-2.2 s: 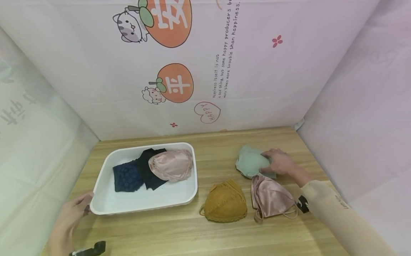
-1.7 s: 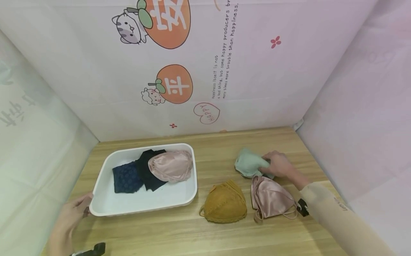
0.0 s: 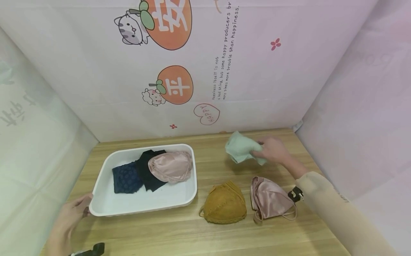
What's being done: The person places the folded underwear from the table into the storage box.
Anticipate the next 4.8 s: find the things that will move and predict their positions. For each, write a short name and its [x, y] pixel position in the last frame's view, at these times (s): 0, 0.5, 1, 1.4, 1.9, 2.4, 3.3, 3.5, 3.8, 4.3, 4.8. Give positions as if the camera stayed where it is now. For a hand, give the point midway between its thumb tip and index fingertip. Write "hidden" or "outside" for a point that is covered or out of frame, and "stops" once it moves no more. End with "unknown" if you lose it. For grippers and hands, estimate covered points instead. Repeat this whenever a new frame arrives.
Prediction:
mint green folded underwear: [242, 147] [235, 145] [225, 144] [219, 143] [212, 142] [204, 142] [184, 144] [180, 145] [179, 146] [171, 147] [163, 150]
right hand: [257, 151] [250, 149] [239, 145] [233, 144] [226, 143] [218, 143] [200, 143] [198, 143] [197, 143] [189, 144] [181, 145]

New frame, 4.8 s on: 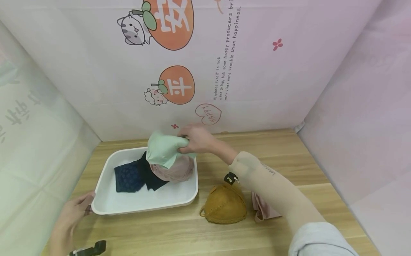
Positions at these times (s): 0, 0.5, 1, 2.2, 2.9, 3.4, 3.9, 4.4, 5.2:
mint green folded underwear: [164, 149] [156, 152] [147, 156] [128, 164] [121, 170] [117, 174] [116, 180] [116, 187] [121, 186]
right hand: [182, 145] [174, 148] [166, 150] [146, 157] [139, 163] [134, 166] [130, 170] [129, 175] [122, 179]

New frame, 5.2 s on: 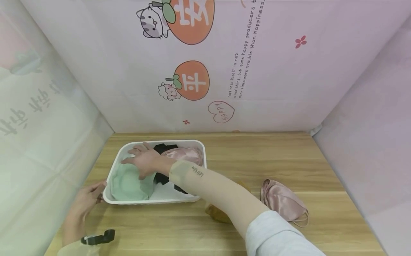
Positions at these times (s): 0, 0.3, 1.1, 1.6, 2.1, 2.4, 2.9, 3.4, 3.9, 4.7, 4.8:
right hand: [134, 172] [138, 170] [146, 165] [153, 162] [159, 158] [163, 155] [172, 152] [181, 150] [192, 150] [202, 150] [203, 150]

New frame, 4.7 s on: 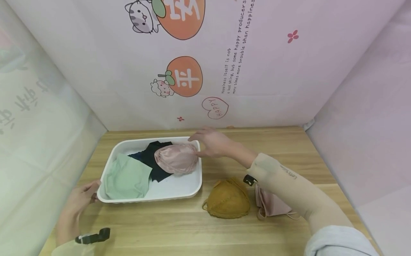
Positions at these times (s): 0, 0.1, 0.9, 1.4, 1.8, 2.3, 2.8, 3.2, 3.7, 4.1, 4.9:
right hand: [196, 147] [197, 147] [212, 149] [220, 152] [226, 155] [230, 162] [233, 170] [236, 177] [238, 184] [237, 191] [237, 197]

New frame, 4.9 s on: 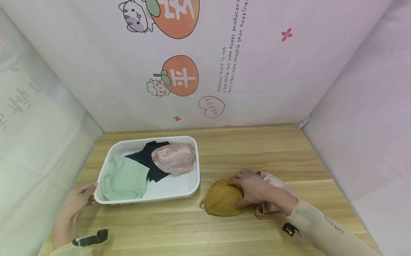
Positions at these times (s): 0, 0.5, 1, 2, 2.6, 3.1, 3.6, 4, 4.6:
mustard yellow folded bra: [224, 197] [223, 200] [222, 201] [225, 189] [224, 182] [220, 174] [213, 169] [207, 164] [196, 161]
right hand: [234, 195] [236, 198] [238, 200] [242, 188] [240, 180] [237, 174] [231, 168] [225, 162] [215, 157]

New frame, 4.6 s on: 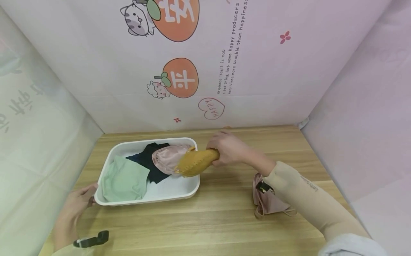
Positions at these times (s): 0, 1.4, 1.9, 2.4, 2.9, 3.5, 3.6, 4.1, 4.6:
mustard yellow folded bra: [196, 162] [170, 164] [163, 167] [158, 172] [154, 178] stops
right hand: [215, 158] [187, 156] [177, 157] [171, 161] [165, 167] [160, 165] [161, 165] [167, 161] [174, 158]

